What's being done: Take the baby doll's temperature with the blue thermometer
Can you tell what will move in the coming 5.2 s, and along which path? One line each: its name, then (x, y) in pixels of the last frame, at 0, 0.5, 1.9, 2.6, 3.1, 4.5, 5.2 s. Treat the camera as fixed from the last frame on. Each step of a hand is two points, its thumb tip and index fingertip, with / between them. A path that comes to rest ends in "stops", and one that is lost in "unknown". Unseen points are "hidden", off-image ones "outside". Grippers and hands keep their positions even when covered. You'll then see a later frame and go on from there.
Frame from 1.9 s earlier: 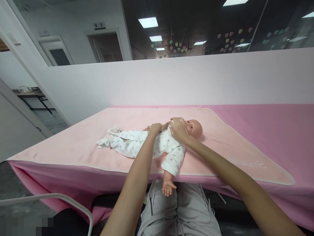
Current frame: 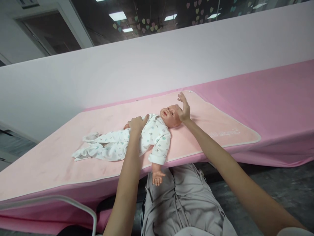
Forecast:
right hand: (177, 101)/(177, 96) (172, 107)/(172, 98) (172, 108)/(171, 104) (173, 108)/(172, 100) (171, 109)/(169, 105) stops

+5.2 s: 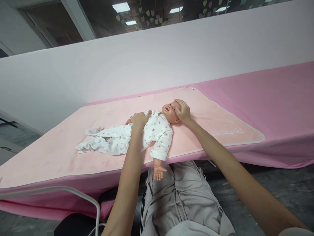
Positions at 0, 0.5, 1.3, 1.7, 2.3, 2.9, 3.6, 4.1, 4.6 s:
left hand: (151, 111)/(145, 117) (151, 111)/(145, 116) (153, 113)/(153, 111) (150, 112)/(149, 111) (148, 113)/(148, 111) (150, 113)/(148, 108) (147, 108)/(149, 107) (140, 106)/(142, 107) (141, 108)/(143, 109)
right hand: (175, 105)/(174, 101) (175, 105)/(174, 101) (166, 112)/(164, 110) (155, 117)/(156, 117) (153, 117)/(152, 118) (153, 116)/(152, 119) (171, 99)/(168, 98) (166, 102)/(164, 100) (167, 102)/(165, 99)

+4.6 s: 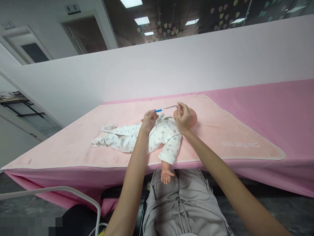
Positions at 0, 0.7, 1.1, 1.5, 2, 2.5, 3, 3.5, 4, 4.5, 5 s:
blue thermometer: (165, 108) (194, 141) (187, 138) hidden hidden hidden hidden hidden hidden hidden hidden
left hand: (154, 110)/(156, 112) (167, 118)/(168, 118) (165, 120)/(168, 119) (165, 121)/(169, 120) (165, 122)/(168, 120) (165, 119)/(166, 114) (166, 124)/(167, 117) (167, 122)/(167, 116) (166, 120)/(166, 119) (167, 124)/(168, 119) (166, 123)/(169, 117)
right hand: (180, 107)/(177, 104) (204, 145)/(204, 144) (194, 146)/(193, 149) (179, 128)/(178, 130) (169, 124)/(163, 117) stops

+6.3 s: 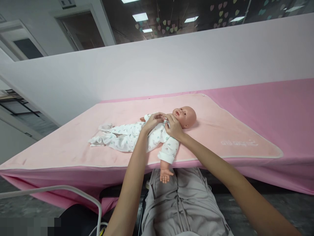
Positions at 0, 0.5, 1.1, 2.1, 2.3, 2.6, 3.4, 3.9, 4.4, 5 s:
left hand: (164, 121)/(167, 116) (163, 119)/(166, 114) (161, 118)/(163, 112) (159, 116)/(161, 116) (158, 115)/(159, 115) (155, 122)/(159, 122) (157, 127)/(157, 127) (155, 123)/(154, 124) (156, 129)/(155, 125) (157, 128)/(158, 121)
right hand: (167, 123)/(162, 117) (165, 124)/(162, 117) (167, 121)/(161, 117) (158, 126)/(156, 127) (159, 126)/(157, 127) (159, 127)/(158, 128) (159, 127)/(157, 128) (156, 124)/(155, 125) (157, 125)/(155, 125) (158, 126)/(153, 122)

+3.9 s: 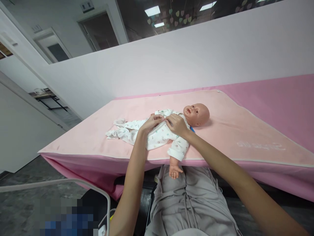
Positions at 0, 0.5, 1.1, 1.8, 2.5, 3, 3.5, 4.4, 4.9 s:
left hand: (165, 120)/(164, 121) (167, 126)/(166, 122) (167, 124)/(168, 117) (164, 125)/(167, 118) (165, 125)/(168, 118) (164, 125)/(168, 118) (165, 124)/(168, 117) stops

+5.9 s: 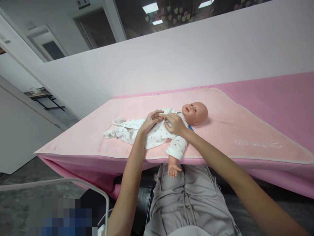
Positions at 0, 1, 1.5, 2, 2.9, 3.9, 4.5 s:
left hand: (163, 121)/(164, 112) (154, 111)/(156, 112) (151, 126)/(155, 124) (153, 126)/(155, 122) unknown
right hand: (164, 122)/(161, 118) (154, 129)/(155, 128) stops

